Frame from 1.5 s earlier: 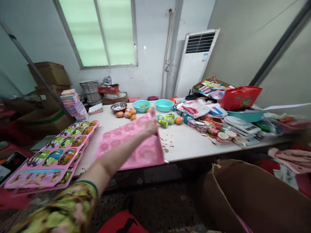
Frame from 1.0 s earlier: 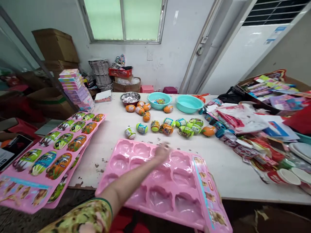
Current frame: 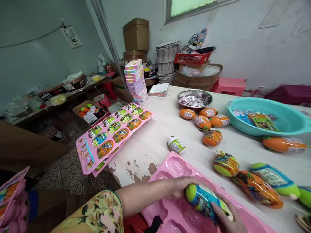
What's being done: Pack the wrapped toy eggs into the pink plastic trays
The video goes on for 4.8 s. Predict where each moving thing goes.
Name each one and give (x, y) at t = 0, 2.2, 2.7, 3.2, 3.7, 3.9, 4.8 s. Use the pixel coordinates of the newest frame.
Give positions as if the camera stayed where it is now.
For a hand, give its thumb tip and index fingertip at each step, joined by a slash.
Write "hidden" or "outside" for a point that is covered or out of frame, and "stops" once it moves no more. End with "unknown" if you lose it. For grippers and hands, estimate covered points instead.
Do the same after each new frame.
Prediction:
blue and green toy egg: (207, 201) (179, 163) (179, 163) (181, 160) stops
orange and lime toy egg: (226, 164) (226, 164) (226, 164) (228, 162) (215, 191) (215, 188) (212, 188)
left hand: (203, 186)/(208, 189) (179, 161)/(171, 153) (180, 164)/(172, 154) (181, 159)/(172, 147) (211, 200)/(225, 189) (212, 199)/(222, 184) (205, 189)/(208, 175)

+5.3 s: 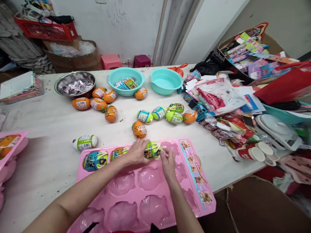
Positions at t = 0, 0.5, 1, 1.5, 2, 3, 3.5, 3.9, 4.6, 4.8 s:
green toy egg: (152, 150) (145, 154) (143, 152) stops
blue and green toy egg: (145, 116) (145, 116) (147, 116) (168, 150) (169, 152) (164, 148) stops
orange toy egg: (139, 129) (139, 129) (139, 129) (139, 129) (139, 129) (114, 158) (92, 182) (86, 188) (85, 191) (85, 187)
left hand: (152, 161)/(152, 142) (144, 156)/(143, 145) (150, 123)/(151, 115) (174, 142)/(173, 138) (172, 160)/(171, 145) unknown
right hand: (159, 151)/(162, 147) (150, 157)/(151, 145) (151, 148)/(153, 139) (178, 145)/(175, 138) (175, 155)/(171, 141) (173, 143)/(177, 139) (120, 183)/(121, 171) (93, 191)/(95, 178) (102, 174)/(105, 161) (112, 162)/(116, 147)

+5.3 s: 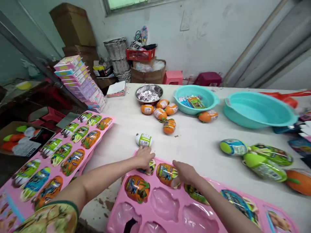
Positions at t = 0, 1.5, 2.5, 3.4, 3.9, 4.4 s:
orange toy egg: (169, 126) (172, 126) (169, 202) (169, 192) stops
orange toy egg: (160, 114) (160, 114) (160, 114) (160, 114) (183, 145) (213, 225)
left hand: (152, 174)/(153, 158) (181, 129)/(173, 120) (181, 207)/(190, 200) (173, 134)/(177, 126) (193, 148)/(191, 139) outside
right hand: (176, 187)/(175, 169) (241, 199)/(247, 192) (173, 229)/(181, 220) unknown

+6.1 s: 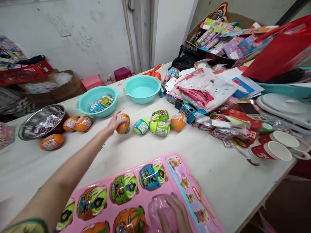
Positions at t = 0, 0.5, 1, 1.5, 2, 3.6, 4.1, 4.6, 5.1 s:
orange toy egg: (122, 123) outside (167, 204) (158, 208) (165, 199) stops
white and green toy egg: (53, 187) (53, 187) (53, 187) (53, 187) (53, 184) (99, 165) (94, 166) stops
green toy egg: (160, 128) (160, 128) (160, 128) (160, 128) (160, 128) (161, 134) outside outside outside
left hand: (128, 119)/(123, 114) outside (179, 228)/(177, 207) outside/(188, 205) (54, 192)/(49, 180) (90, 167)/(88, 154) outside outside outside
right hand: (160, 204)/(165, 193) outside/(166, 229) (197, 195)/(207, 212) (199, 201)/(209, 218) (137, 223)/(148, 195) (157, 140)/(164, 128) outside outside outside

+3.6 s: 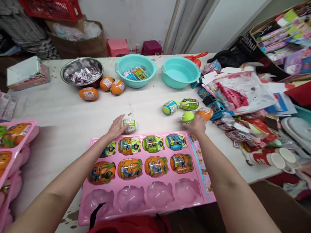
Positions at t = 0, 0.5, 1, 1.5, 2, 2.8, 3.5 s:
green toy egg: (189, 118) (117, 187) (92, 217) (90, 214) (97, 207) (95, 209) hidden
left hand: (128, 123)/(124, 113) (116, 209)/(119, 172) (93, 223)/(101, 197) (86, 221)/(91, 192) (92, 204)/(87, 194) (89, 193)/(79, 176) (182, 113)/(180, 98)
right hand: (183, 122)/(193, 114) (123, 200)/(128, 182) (104, 224)/(109, 202) (101, 215)/(106, 198) (103, 213)/(109, 198) (135, 230)/(137, 232) unknown

